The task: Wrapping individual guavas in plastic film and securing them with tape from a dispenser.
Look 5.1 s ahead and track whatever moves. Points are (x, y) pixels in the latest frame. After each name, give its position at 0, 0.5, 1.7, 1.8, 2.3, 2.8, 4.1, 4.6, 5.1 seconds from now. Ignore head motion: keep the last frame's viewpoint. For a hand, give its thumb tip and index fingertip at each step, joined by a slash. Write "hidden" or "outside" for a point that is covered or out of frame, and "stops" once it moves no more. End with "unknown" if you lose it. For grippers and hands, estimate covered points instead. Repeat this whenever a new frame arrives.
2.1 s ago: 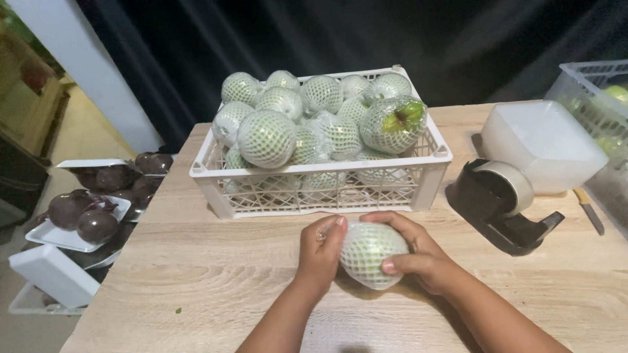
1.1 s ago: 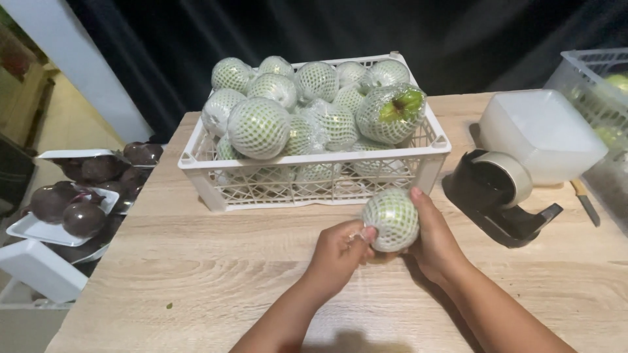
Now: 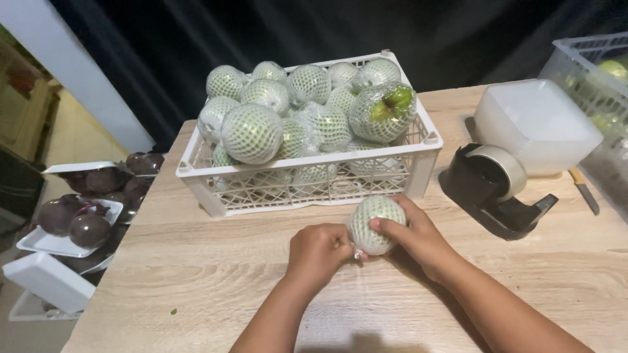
green guava in white foam net and plastic film: (377, 225) (383, 219) (377, 226) (374, 232) (351, 218) (359, 219) (337, 216) stops
left hand: (356, 247)/(346, 257) (366, 244)/(356, 239) (370, 243)/(344, 217) (375, 250)/(353, 204) (341, 218)/(342, 202) (361, 226)/(347, 195) (336, 223)/(327, 193) stops
right hand: (373, 220)/(377, 205) (381, 213)/(385, 202) (389, 206)/(370, 207) (384, 209)/(364, 212) (376, 217)/(365, 185) (360, 238)/(366, 190) (527, 193)/(525, 209) (545, 191)/(538, 186) (555, 212)/(560, 216)

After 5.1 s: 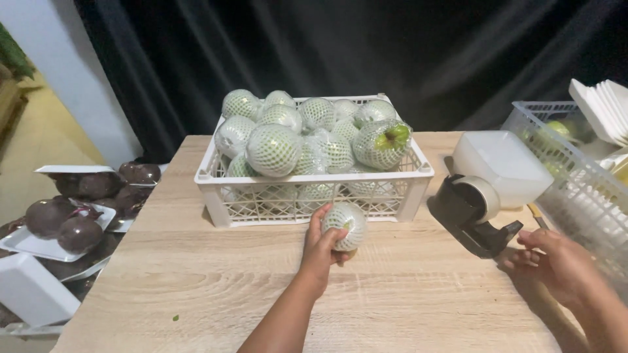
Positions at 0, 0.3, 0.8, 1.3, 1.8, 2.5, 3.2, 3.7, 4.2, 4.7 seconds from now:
green guava in white foam net and plastic film: (344, 226) (343, 226) (344, 225) (350, 224) (354, 227) (355, 231) (350, 225) (356, 233) (372, 227) (340, 109)
left hand: (342, 231)/(333, 207) (341, 232)/(332, 207) (343, 230)/(334, 205) (351, 235)/(338, 206) (359, 240)/(344, 211) (363, 234)/(344, 211) (354, 234)/(333, 207) (348, 231)/(342, 214) (332, 225)/(333, 200) (353, 219)/(360, 223)
right hand: (521, 235)/(524, 238) (516, 240)/(516, 257) (541, 248)/(554, 265) (358, 245)/(359, 250) (366, 243)/(367, 249) (364, 244)/(372, 255) (364, 243)/(397, 251) (363, 255)/(364, 207) (361, 251)/(371, 208) (329, 130)/(322, 106)

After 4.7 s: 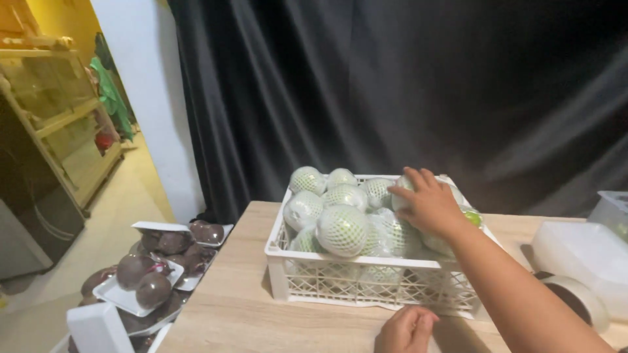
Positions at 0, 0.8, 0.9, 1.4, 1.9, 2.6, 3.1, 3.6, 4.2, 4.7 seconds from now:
green guava in white foam net and plastic film: (342, 230) (349, 229) (346, 231) (334, 234) (356, 188) stops
green guava in white foam net and plastic film: (376, 236) (410, 243) (415, 244) (441, 249) (430, 338) (471, 315) (430, 318) (437, 315) (428, 309) (423, 306)
left hand: (430, 317)/(436, 322) (376, 243)/(341, 206) (369, 243)/(337, 214) (355, 242)/(320, 222) (374, 200)/(353, 168) (432, 312)/(398, 273) outside/(415, 287) (455, 346)/(436, 296) (451, 338)/(432, 296) (443, 332)/(427, 295)
right hand: (398, 213)/(390, 189) (356, 246)/(357, 214) (360, 248)/(366, 224) (461, 249)/(439, 224) (480, 332)/(431, 312) (498, 334)/(480, 290) (478, 328)/(468, 302) (470, 322)/(472, 320) (469, 319)/(466, 321) (471, 321)/(481, 299)

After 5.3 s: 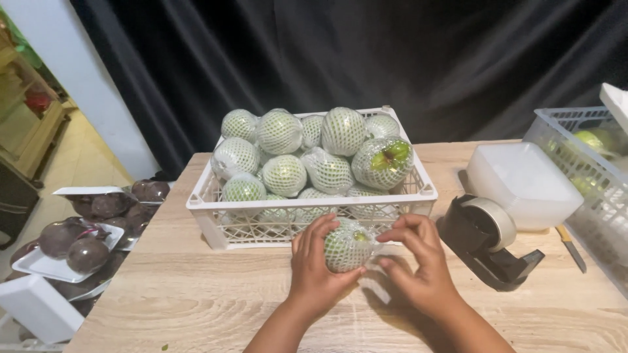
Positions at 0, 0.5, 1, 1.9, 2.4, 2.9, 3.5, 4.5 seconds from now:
green guava in white foam net and plastic film: (346, 247) (349, 246) (359, 255) (356, 252) (359, 253) (367, 280) (354, 267) (374, 244)
left hand: (366, 269)/(338, 224) (367, 271)/(340, 225) (378, 285)/(358, 234) (377, 271)/(347, 234) (378, 272)/(349, 235) (378, 287)/(378, 252) (334, 237)/(354, 237) (342, 247)/(356, 261)
right hand: (380, 260)/(380, 241) (380, 273)/(385, 246) (403, 238)/(402, 240) (379, 258)/(388, 247) (371, 255)/(372, 227) (370, 264)/(372, 271) (337, 299)/(340, 250) (389, 241)/(368, 234)

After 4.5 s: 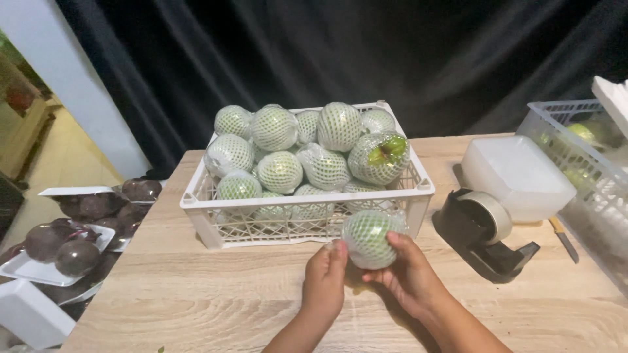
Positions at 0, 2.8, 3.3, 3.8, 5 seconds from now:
green guava in white foam net and plastic film: (371, 238) (331, 233) stops
translucent white plastic container: (517, 177) hidden hidden hidden (503, 179)
left hand: (340, 243)/(354, 257) (345, 255)/(310, 215) stops

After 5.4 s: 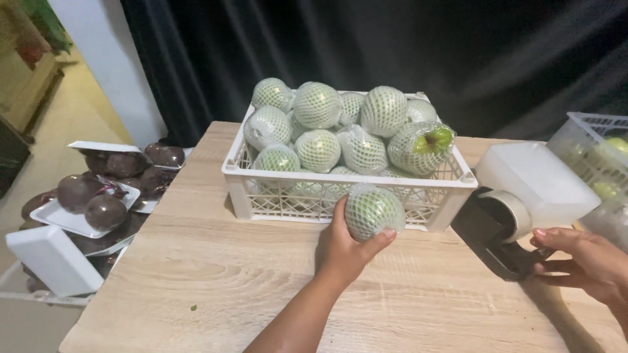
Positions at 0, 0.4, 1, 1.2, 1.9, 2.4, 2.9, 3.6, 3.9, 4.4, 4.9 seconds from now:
green guava in white foam net and plastic film: (374, 214) (374, 213) (372, 216) (378, 217) (395, 230) (391, 224) (390, 222) (383, 227) (406, 236) (405, 244) (388, 239)
left hand: (391, 233)/(351, 197) (390, 232)/(352, 198) (388, 234)/(353, 201) (392, 236)/(357, 202) (395, 235)/(387, 218) (395, 235)/(377, 211) (399, 242)/(366, 206) (398, 241)/(358, 208) (416, 268)/(391, 215) (417, 272)/(401, 217) (402, 258)/(382, 212)
right hand: (537, 233)/(534, 241) (561, 245)/(569, 250) (532, 263)/(533, 274) (538, 278)/(540, 292) (406, 242)/(421, 209) (425, 241)/(424, 242) (404, 244)/(407, 259) (395, 250)/(425, 271) (446, 256)/(414, 217) (427, 262)/(416, 220) (450, 230)/(454, 226)

